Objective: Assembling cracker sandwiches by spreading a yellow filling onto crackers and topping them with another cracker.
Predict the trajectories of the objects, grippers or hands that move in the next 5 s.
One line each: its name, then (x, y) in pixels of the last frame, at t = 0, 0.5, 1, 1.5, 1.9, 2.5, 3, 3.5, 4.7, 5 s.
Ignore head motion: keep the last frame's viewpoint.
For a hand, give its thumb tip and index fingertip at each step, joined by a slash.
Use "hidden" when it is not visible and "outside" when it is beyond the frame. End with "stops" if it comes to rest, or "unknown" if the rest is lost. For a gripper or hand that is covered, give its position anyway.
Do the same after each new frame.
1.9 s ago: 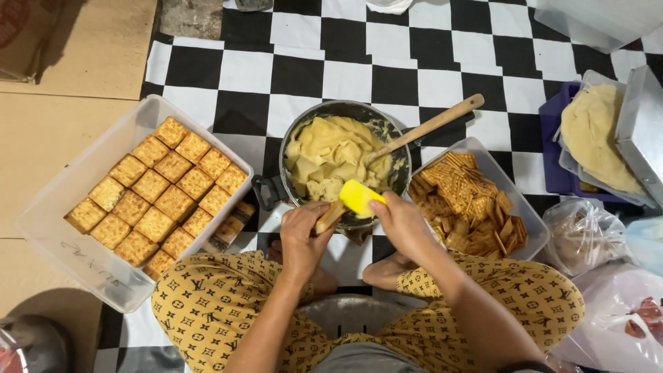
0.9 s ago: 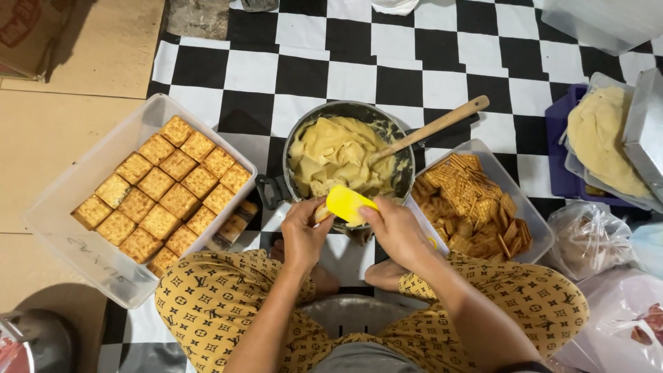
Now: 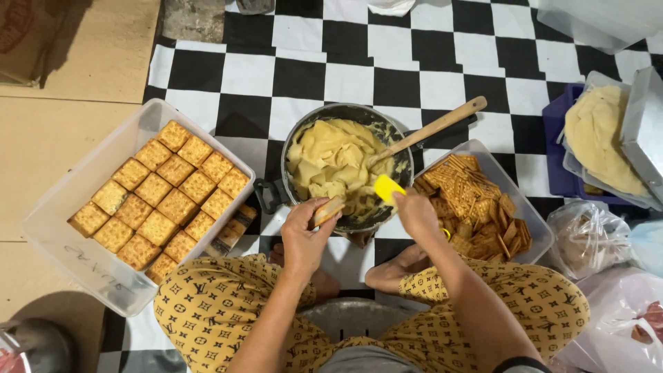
yellow plastic spatula: (397, 195) (392, 195) (380, 199) (431, 211) (369, 214) (397, 191) (421, 207) (397, 206) (369, 215) (369, 217)
filled cracker sandwich: (327, 211) (327, 208) (332, 213) (323, 216) (326, 215) (338, 216) (306, 205) (317, 219) (322, 220) (324, 217)
left hand: (339, 216)/(328, 200) (335, 216)/(326, 202) (343, 218)/(333, 206) (337, 221)/(311, 198) (335, 219)/(325, 205) (347, 222)/(337, 205) (293, 201)/(303, 199) (339, 223)/(322, 207) (333, 219)/(323, 205) (336, 218)/(325, 207)
right hand: (393, 193)/(402, 201) (390, 195)/(402, 196) (373, 198)/(384, 201) (430, 212)/(440, 221) (369, 214)/(379, 220) (393, 191)/(403, 201) (423, 205)/(431, 216) (397, 206)/(405, 210) (366, 216)/(384, 221) (369, 217)/(382, 225)

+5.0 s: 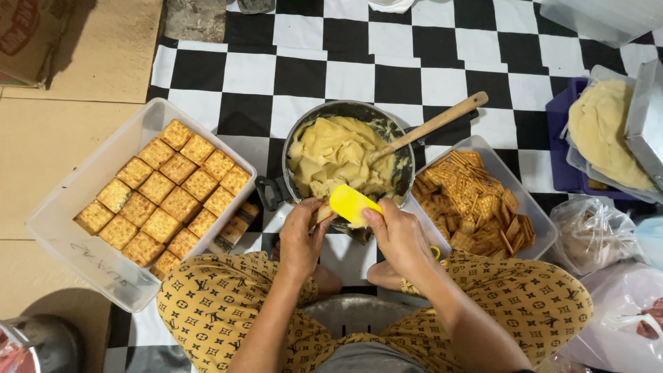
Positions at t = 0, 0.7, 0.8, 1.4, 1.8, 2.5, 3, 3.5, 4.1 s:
yellow plastic spatula: (367, 212) (398, 194) (403, 198) (439, 202) (384, 197) (398, 221) (389, 216) (473, 191) (547, 179)
filled cracker sandwich: (322, 213) (316, 208) (309, 210) (307, 209) (313, 221) (138, 249) (179, 244) (193, 234) (193, 234)
left hand: (334, 214)/(322, 203) (323, 214)/(304, 204) (315, 212)/(298, 201) (299, 206)/(310, 201) (331, 226)/(317, 204) (139, 241)/(145, 239) (191, 249)/(191, 253) (188, 246)/(175, 255) (430, 214)/(427, 211)
right hand: (366, 212)/(380, 220) (394, 192)/(402, 203) (404, 196)/(409, 207) (438, 201)/(448, 211) (388, 197)/(383, 211) (402, 223)/(402, 234) (392, 221)/(392, 231) (475, 199)/(473, 206) (551, 189)/(535, 184)

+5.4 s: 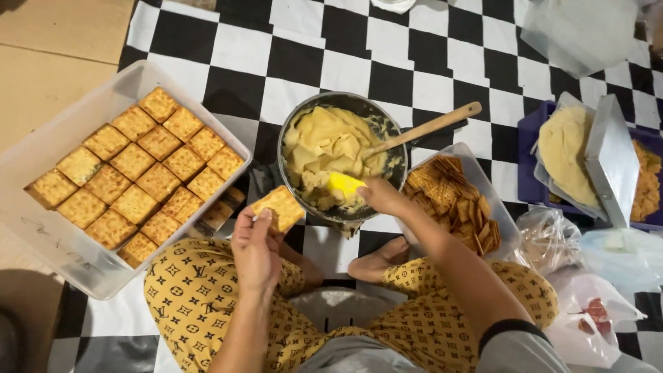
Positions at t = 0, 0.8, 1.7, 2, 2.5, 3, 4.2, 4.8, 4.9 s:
yellow plastic spatula: (357, 190) (342, 207) (331, 172) (361, 179) (354, 192) (372, 193) (389, 186) (359, 203) (359, 202)
square cracker: (279, 209) (273, 215) (277, 212) (320, 193) (327, 190) (325, 186) (322, 187) (308, 167) (310, 169)
left hand: (262, 213)/(263, 206) (256, 215)/(259, 210) (264, 213)/(268, 209) (299, 195)/(307, 184) (309, 188)/(318, 181) (307, 182)/(316, 178) (305, 182)/(314, 174) (298, 173)/(302, 157) (300, 174)/(305, 157)
right hand: (363, 192)/(359, 191) (343, 210)/(347, 215) (327, 174)/(323, 180) (362, 187)/(354, 193) (371, 201)/(361, 189) (396, 202)/(385, 193) (395, 186)/(398, 192) (366, 224)/(360, 218) (368, 223)/(361, 215)

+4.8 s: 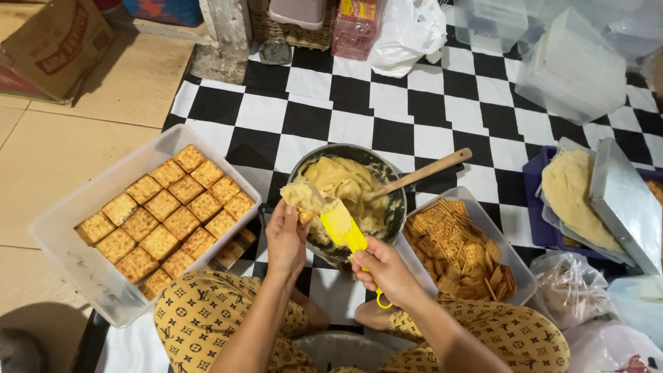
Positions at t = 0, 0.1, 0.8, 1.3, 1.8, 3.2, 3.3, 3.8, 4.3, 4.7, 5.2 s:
yellow plastic spatula: (351, 236) (351, 235) (344, 238) (365, 199) (345, 233) (359, 242) (364, 237) stops
square cracker: (301, 203) (303, 204) (307, 210) (335, 239) (323, 231) (320, 227) (320, 231) (318, 229) (346, 237) stops
left hand: (292, 208)/(297, 194) (293, 208)/(299, 194) (295, 214)/(303, 203) (318, 232)/(328, 222) (311, 227)/(318, 216) (299, 224)/(309, 212) (299, 228)/(309, 215) (297, 228)/(308, 216) (326, 239)/(334, 227) stops
right hand: (357, 255)/(351, 250) (358, 254)/(352, 246) (360, 245)/(349, 229) (380, 202)/(374, 198) (361, 239)/(353, 228) (369, 245)/(369, 241) (379, 239)/(380, 235) (420, 223)/(419, 230) (375, 223)/(376, 213) (367, 228)/(371, 217) (394, 221)/(408, 206)

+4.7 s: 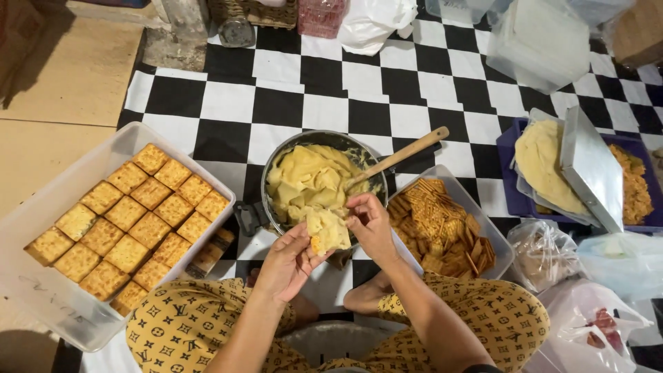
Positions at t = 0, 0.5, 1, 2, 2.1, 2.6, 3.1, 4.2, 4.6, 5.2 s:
square cracker: (327, 232) (322, 231) (313, 232) (317, 229) (319, 228) (310, 232) (317, 230) (319, 236) stops
square cracker: hidden hidden hidden (420, 187) (414, 190) (369, 201) (353, 228) (322, 242) stops
left hand: (305, 236)/(316, 220) (302, 235)/(311, 218) (291, 233)/(303, 221) (296, 232)/(307, 219) (297, 233)/(308, 218) (292, 237)/(300, 221) (278, 229)/(306, 219) (320, 243)/(309, 226) (318, 243)/(309, 230) (318, 241)/(309, 233)
right hand: (344, 216)/(349, 204) (372, 206)/(386, 189) (404, 216)/(405, 218) (438, 196)/(434, 188) (435, 195)/(429, 189) (382, 209)/(384, 200) (364, 226)/(365, 198) (322, 251)/(328, 224) (322, 251)/(331, 229) (324, 247)/(329, 229)

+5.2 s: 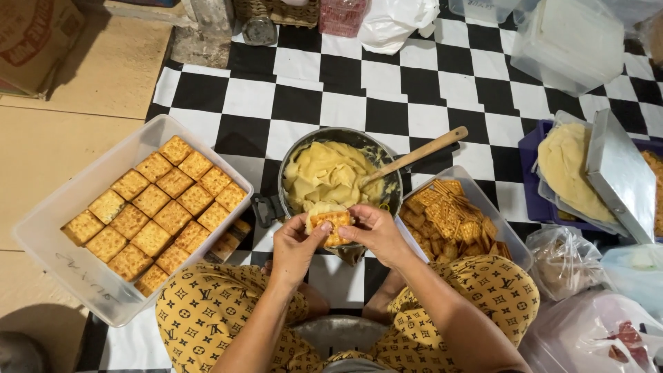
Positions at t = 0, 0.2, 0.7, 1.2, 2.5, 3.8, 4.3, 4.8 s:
yellow plastic spatula: (354, 216) (354, 216) (354, 216) (350, 217) (356, 226) (370, 218) (367, 220) (366, 223)
square cracker: (329, 223) (329, 223) (308, 217) (301, 215) (320, 224) (325, 220) stops
square cracker: (330, 228) (331, 228) (309, 221) (303, 219) hidden (329, 223) stops
left hand: (330, 225)/(321, 218) (331, 225)/(322, 218) (316, 216)/(307, 214) (312, 215)/(302, 216) (330, 231)/(322, 210) (334, 225)/(325, 211) (333, 230)/(322, 212) (333, 231)/(326, 215)
right hand: (336, 232)/(341, 216) (338, 232)/(343, 217) (368, 199)/(364, 192) (361, 223)/(360, 219) (355, 229)/(368, 232) (366, 221)/(375, 227) (363, 223)/(372, 230) (364, 227)/(373, 230)

